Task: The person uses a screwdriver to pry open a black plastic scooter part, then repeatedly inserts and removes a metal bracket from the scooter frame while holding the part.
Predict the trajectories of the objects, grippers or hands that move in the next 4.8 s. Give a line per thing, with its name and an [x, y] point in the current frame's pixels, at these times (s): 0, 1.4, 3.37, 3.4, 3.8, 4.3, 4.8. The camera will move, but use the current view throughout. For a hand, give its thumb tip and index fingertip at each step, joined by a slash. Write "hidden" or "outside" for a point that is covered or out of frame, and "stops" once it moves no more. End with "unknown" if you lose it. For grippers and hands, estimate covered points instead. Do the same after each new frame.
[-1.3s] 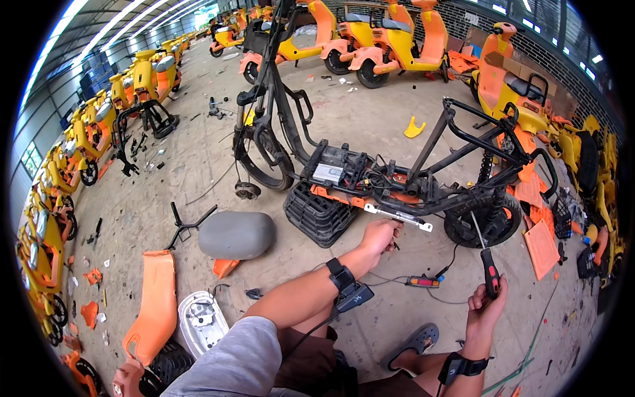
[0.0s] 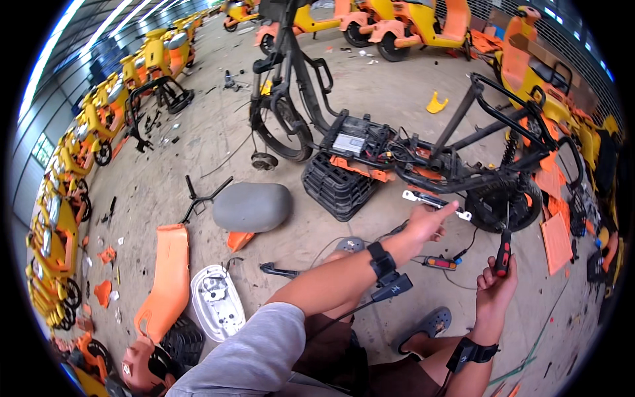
red and black screwdriver: [505, 241] [515, 253] [506, 251] [507, 252] [500, 253] [486, 236] [495, 246]
black plastic part with metal bracket: [436, 203] [427, 200] [425, 193] [425, 194] [419, 196] [422, 192] [427, 189]
left hand: [454, 202]/[445, 217] [436, 195]/[436, 208] [435, 200]/[431, 210] stops
right hand: [514, 255]/[504, 255] [524, 267]/[515, 269] [514, 267]/[499, 271] [516, 267]/[502, 269] [508, 263]/[498, 263] [495, 249]/[484, 251] [503, 257]/[494, 257]

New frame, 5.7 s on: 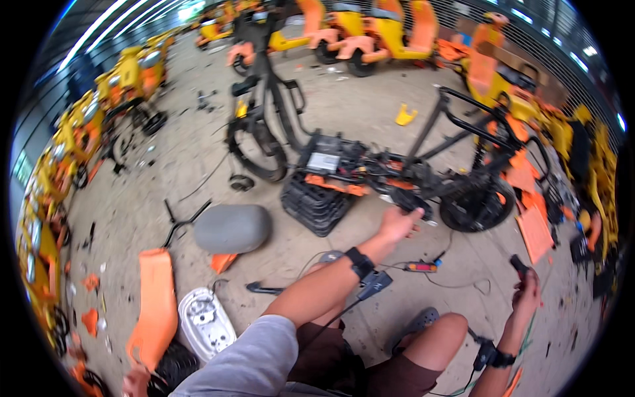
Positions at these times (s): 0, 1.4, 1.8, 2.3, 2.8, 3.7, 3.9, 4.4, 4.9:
red and black screwdriver: [519, 265] [505, 249] [446, 251] [450, 252] [453, 254] [453, 255] [459, 260] [403, 345] [421, 360]
left hand: [420, 208]/[417, 211] [421, 208]/[418, 213] [413, 211]/[410, 215] [414, 218]/[412, 217] [414, 220]/[412, 218] [412, 220]/[410, 218] [413, 219]/[411, 219] [404, 217]/[399, 214] [409, 219]/[406, 217]
right hand: [528, 272]/[524, 270] [505, 273]/[504, 259] [463, 264]/[453, 269] [467, 266]/[457, 272] [471, 269]/[459, 274] [471, 271]/[460, 276] [473, 272]/[466, 268] [413, 389]/[423, 377] outside/[457, 386]

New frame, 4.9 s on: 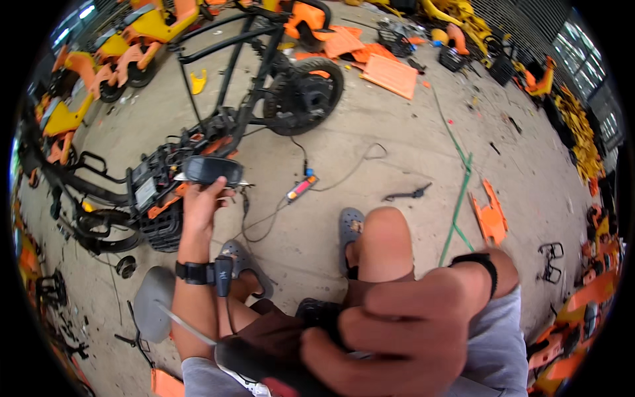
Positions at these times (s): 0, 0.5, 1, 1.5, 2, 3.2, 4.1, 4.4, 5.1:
red and black screwdriver: [248, 359] [304, 323] [311, 329] [305, 231] [263, 233] [263, 211] [250, 216] stops
black plastic part with metal bracket: [212, 171] [199, 180] [211, 175] [209, 177] [246, 168] [249, 172] [232, 179] [228, 176] [219, 174]
left hand: [221, 178]/[220, 177] [214, 186]/[213, 184] [215, 184]/[215, 183] [221, 184]/[221, 183] [257, 181]/[253, 179] [255, 187]/[253, 183] [238, 191]/[237, 185] [235, 187]/[233, 184] [226, 182]/[225, 181]
right hand: outside/[332, 365] [339, 386]/[325, 388] [338, 365]/[358, 358] [299, 243]/[295, 226] [261, 242]/[250, 223] [261, 222]/[253, 202] [256, 229]/[246, 196] [255, 229]/[250, 204] [253, 230]/[253, 208]

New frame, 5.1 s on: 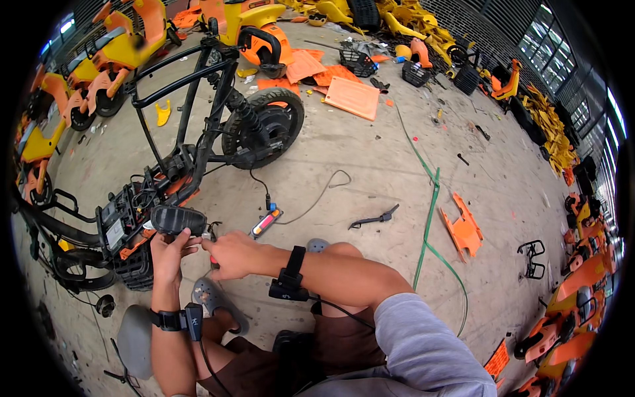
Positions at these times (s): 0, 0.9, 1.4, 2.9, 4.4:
red and black screwdriver: [213, 260] [243, 179] [224, 197] [236, 193] [230, 190]
black plastic part with metal bracket: [179, 220] [173, 218] [185, 219] [194, 212] [187, 211]
left hand: [186, 228]/[186, 226] [187, 225]/[182, 228] [193, 223]/[181, 221] [204, 221]/[191, 214] [194, 215]/[174, 199]
right hand: [217, 273]/[216, 251] [277, 153]/[266, 163] [258, 166]/[249, 177] [269, 162]/[261, 171] [264, 161]/[255, 169]

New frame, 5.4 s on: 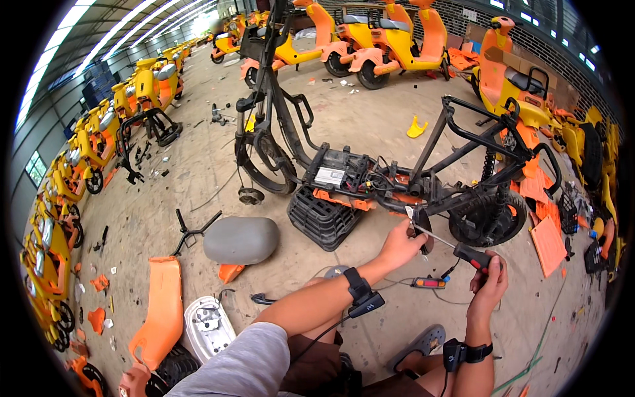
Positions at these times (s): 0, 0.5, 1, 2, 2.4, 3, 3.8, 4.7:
red and black screwdriver: [461, 251] [455, 248] [453, 247] [452, 251] [454, 250] [449, 253] [447, 253] [445, 250]
black plastic part with metal bracket: [421, 228] [413, 224] [412, 224] [413, 226] [413, 227] [411, 234] [409, 238] [404, 233]
left hand: [426, 236]/[421, 227] [418, 232]/[414, 225] [416, 233]/[416, 221] [416, 236]/[412, 225] [414, 239]/[411, 228] [413, 240]/[408, 233] [412, 240]/[404, 238] [408, 230]/[401, 230]
right hand: [498, 256]/[487, 253] [493, 254]/[482, 250] [491, 254]/[480, 251] [484, 260]/[482, 253] [484, 255]/[480, 252] [478, 257]/[474, 257] [475, 257]/[472, 257] [463, 258]/[464, 256]

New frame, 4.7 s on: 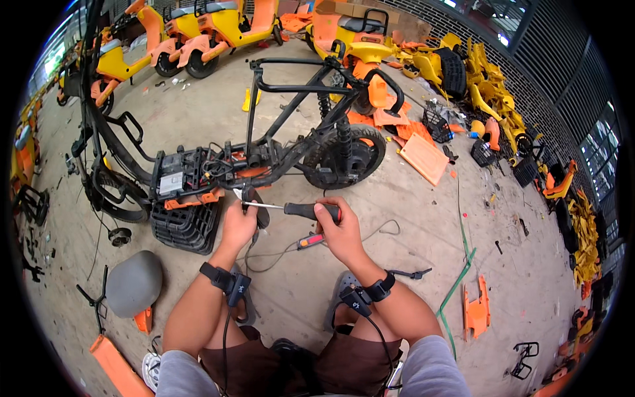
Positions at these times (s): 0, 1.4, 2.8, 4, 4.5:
red and black screwdriver: [294, 208] [308, 207] [306, 223] [303, 233] [302, 233]
black plastic part with metal bracket: [254, 207] [255, 226] [250, 243] [250, 259] [244, 247]
left hand: [256, 203]/[250, 206] [260, 223]/[251, 224] [259, 246]/[248, 236] [266, 267]/[247, 247] [262, 258]/[242, 238]
right hand: [316, 208]/[318, 205] [340, 189]/[335, 196] [334, 203]/[333, 211] [327, 209]/[328, 217] [323, 215]/[324, 218]

